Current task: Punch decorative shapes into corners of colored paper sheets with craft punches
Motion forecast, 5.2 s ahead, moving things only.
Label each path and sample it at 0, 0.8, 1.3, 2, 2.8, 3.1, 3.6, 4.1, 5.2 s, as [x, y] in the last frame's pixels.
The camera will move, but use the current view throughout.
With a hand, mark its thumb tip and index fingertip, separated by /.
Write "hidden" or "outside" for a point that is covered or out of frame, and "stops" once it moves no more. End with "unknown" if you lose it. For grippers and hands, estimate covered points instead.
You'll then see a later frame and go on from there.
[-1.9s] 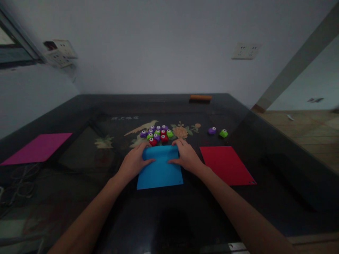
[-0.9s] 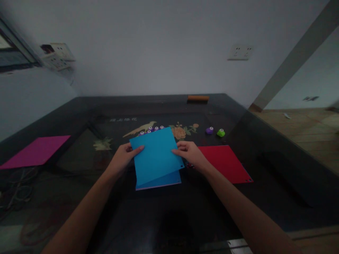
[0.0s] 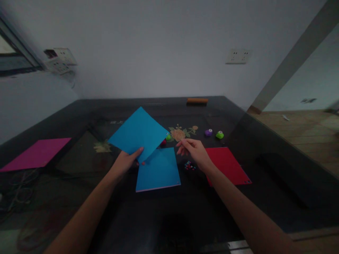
blue paper sheet: [140, 135] [132, 132] [135, 134] [140, 135] [154, 148] [151, 148] [151, 150] [151, 150] [148, 154]
red craft punch: [164, 143] [164, 143] [162, 140] [166, 140] [187, 154] [189, 154] [192, 153] stops
left hand: [144, 148]/[142, 150] [139, 144]/[138, 142] [140, 144]/[139, 144] [145, 148]/[144, 145] [160, 161]/[156, 155] [159, 162]/[154, 155] [160, 164]/[154, 156] [160, 165]/[153, 157] [157, 173]/[154, 164]
right hand: [180, 140]/[177, 147] [167, 144]/[166, 139] [162, 144]/[162, 138] [165, 144]/[166, 138] [185, 162]/[184, 151] [190, 156]/[187, 149] [191, 155]/[187, 149] stops

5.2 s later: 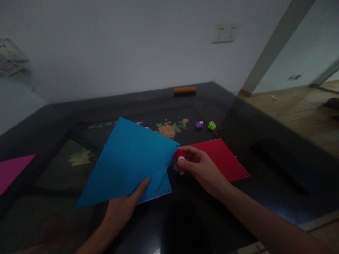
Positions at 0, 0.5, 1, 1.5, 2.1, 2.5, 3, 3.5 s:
blue paper sheet: [128, 162] [133, 165] [132, 166] [132, 166] [133, 168] stops
left hand: [142, 184]/[139, 172] [143, 188]/[146, 183] [142, 190]/[143, 173] [136, 192]/[141, 180] [136, 193]/[142, 179] [139, 194]/[142, 181] [136, 192]/[142, 176] [138, 193]/[142, 175]

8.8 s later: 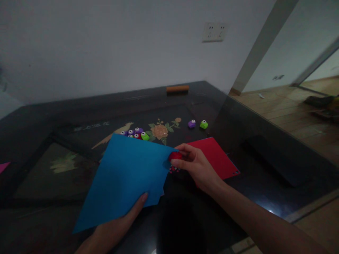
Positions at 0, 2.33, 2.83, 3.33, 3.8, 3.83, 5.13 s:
blue paper sheet: [126, 180] [142, 225] [139, 231] [133, 241] [132, 244] [132, 244] [136, 249]
red craft punch: [176, 158] [177, 185] [177, 208] [175, 223] [176, 233] [177, 233] [181, 243]
left hand: [135, 203]/[135, 185] [115, 207]/[135, 189] unknown
right hand: [170, 163]/[173, 153] [178, 210]/[170, 190] [182, 225]/[174, 210] [190, 234]/[171, 224] [192, 241]/[168, 237] [193, 243]/[169, 239] [188, 248]/[169, 249]

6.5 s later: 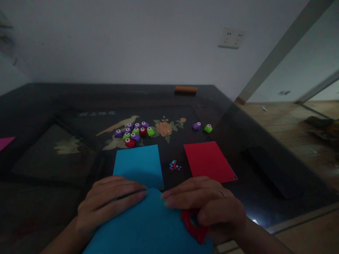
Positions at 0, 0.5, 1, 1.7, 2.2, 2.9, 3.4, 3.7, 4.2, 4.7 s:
blue paper sheet: [147, 231] [130, 215] [135, 152] [139, 153] [139, 155] [137, 156] [136, 155] [137, 156] [140, 154] [148, 160]
red craft punch: [195, 224] [201, 177] [210, 127] [204, 130] [199, 132] stops
left hand: [126, 203]/[148, 194] [124, 193]/[140, 181] [137, 172]/[135, 161] [140, 169]/[137, 158] [141, 170]/[138, 159] [141, 172]/[139, 161] [142, 174]/[139, 160] [142, 172]/[140, 161] [142, 172]/[138, 160] [125, 154]/[117, 140]
right hand: outside/[199, 241] [189, 198]/[207, 168] [211, 132]/[212, 123] [201, 131]/[202, 127] [201, 132]/[201, 128] [179, 157]/[180, 159] [179, 159]/[182, 159] [178, 159]/[181, 158] [179, 161]/[181, 160] [176, 161]/[179, 162]

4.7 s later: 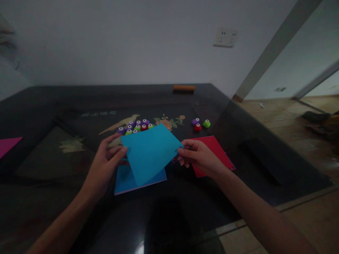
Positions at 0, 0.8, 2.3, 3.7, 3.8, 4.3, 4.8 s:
blue paper sheet: [151, 152] [142, 171] [143, 171] [140, 182] [140, 180] [157, 158] [196, 121]
left hand: [129, 146]/[120, 135] [155, 174]/[156, 176] [156, 178]/[157, 181] [149, 172]/[150, 175] [148, 169]/[148, 173] [147, 164]/[146, 167] [169, 167]/[169, 170]
right hand: [177, 151]/[179, 152] [159, 175]/[161, 173] [159, 178]/[160, 180] [157, 174]/[161, 175] [158, 172]/[162, 174] [180, 145]/[181, 149] [220, 121]/[221, 124]

